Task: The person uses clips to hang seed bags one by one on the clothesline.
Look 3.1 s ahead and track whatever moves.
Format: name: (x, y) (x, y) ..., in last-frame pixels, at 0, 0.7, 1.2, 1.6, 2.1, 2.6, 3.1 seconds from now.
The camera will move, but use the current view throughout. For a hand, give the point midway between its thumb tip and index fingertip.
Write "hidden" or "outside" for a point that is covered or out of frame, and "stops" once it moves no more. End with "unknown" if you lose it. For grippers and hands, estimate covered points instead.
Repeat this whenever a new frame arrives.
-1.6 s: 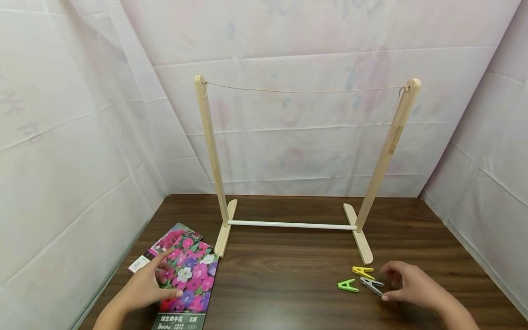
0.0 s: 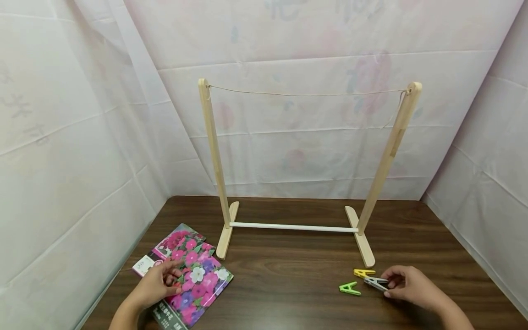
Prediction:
seed packet with multicolored petunias: (194, 291) (195, 285) (200, 275) (203, 269) (214, 254) (222, 237) (233, 224)
gray clothespin: (376, 283) (377, 281) (378, 270) (376, 264) (371, 245) (362, 232) (354, 218)
left hand: (175, 278) (178, 271) (178, 267) (180, 263) (187, 249) (196, 235) (206, 222)
right hand: (377, 290) (378, 288) (378, 275) (377, 269) (373, 251) (363, 237) (356, 223)

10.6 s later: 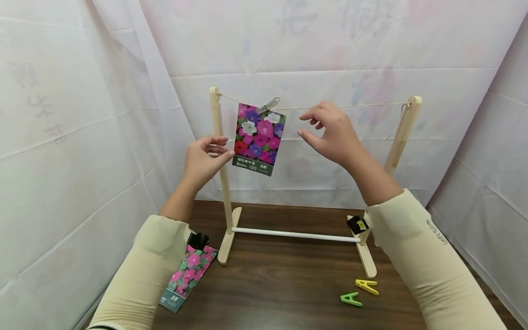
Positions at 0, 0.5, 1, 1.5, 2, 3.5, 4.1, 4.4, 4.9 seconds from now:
left hand: (223, 146) (225, 157) (226, 169) (224, 182) (214, 194) (178, 240) (155, 260) (153, 265) (154, 279)
right hand: (293, 125) (302, 152) (309, 171) (320, 193) (338, 212) (366, 272) (371, 284) (370, 284) (367, 291)

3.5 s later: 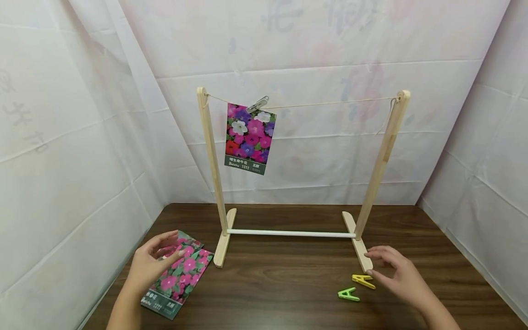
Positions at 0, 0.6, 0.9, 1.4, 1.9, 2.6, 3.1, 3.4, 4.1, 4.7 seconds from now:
seed packet with pink flowers and green leaves: (180, 278) (180, 278) (180, 278) (178, 276) (179, 283) (173, 272) (174, 261) (178, 257) (190, 246) (209, 239)
yellow clothespin: (363, 280) (363, 280) (363, 280) (363, 279) (365, 280) (370, 273) (373, 264) (373, 259) (365, 254) (362, 247)
left hand: (173, 243) (151, 264) (149, 269) (151, 282) (151, 285) (143, 282) (146, 268) (146, 265) (160, 257) (178, 251)
right hand: (361, 267) (367, 278) (365, 278) (363, 285) (365, 286) (369, 282) (371, 271) (372, 267) (365, 262) (361, 257)

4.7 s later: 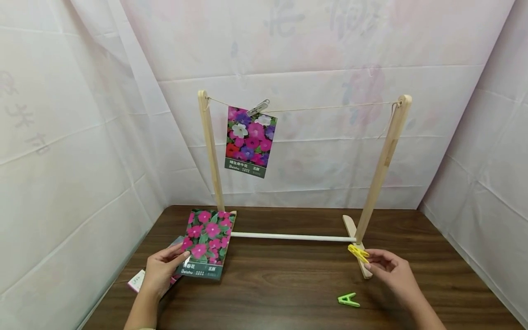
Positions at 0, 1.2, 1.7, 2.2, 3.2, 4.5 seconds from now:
seed packet with pink flowers and green leaves: (206, 244) (241, 229) (248, 227) (258, 219) (269, 211) (284, 184)
yellow clothespin: (358, 253) (352, 237) (350, 231) (347, 224) (349, 195) (339, 151)
left hand: (180, 250) (213, 235) (221, 230) (231, 222) (243, 215) (256, 190)
right hand: (360, 260) (353, 242) (351, 236) (350, 229) (350, 198) (342, 153)

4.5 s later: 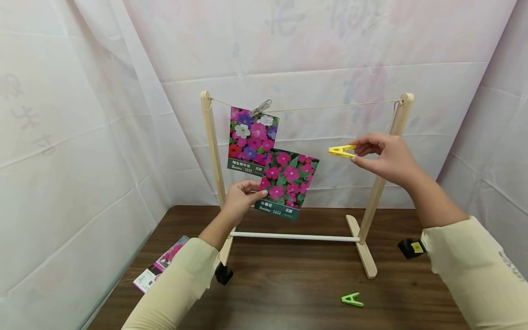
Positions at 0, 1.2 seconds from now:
seed packet with pink flowers and green leaves: (286, 183) (301, 162)
yellow clothespin: (342, 150) (325, 108)
left hand: (259, 190) (275, 169)
right hand: (345, 152) (330, 106)

